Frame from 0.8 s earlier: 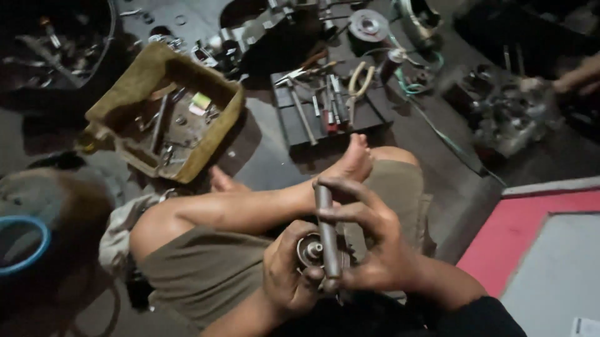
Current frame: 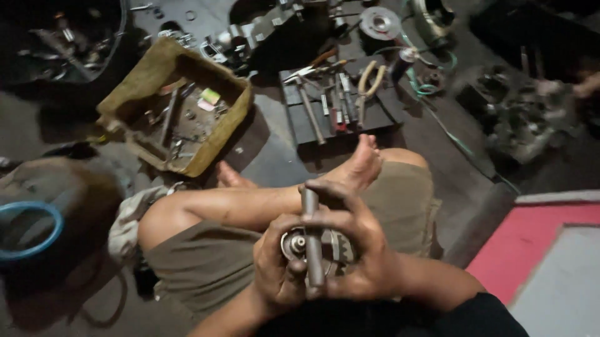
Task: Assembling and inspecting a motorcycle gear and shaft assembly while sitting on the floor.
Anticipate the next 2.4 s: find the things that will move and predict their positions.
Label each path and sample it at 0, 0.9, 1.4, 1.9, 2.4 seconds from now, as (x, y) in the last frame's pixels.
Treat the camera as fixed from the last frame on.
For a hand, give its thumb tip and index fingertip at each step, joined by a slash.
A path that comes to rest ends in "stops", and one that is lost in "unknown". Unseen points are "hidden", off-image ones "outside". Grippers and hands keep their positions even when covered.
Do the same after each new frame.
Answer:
round metal gear and shaft assembly: (306, 246) (232, 256) (243, 252) (262, 262) (252, 256)
grey cylindrical metal shaft: (312, 240) (254, 266) (265, 232) (283, 236) (271, 231)
left hand: (303, 261)/(308, 221) (241, 270)/(237, 233) (252, 269)/(249, 233) (269, 283)/(266, 242) (255, 272)/(254, 241)
right hand: (307, 282)/(308, 215) (270, 316)/(243, 253) (272, 279)/(252, 232) (295, 289)/(268, 226) (281, 285)/(258, 218)

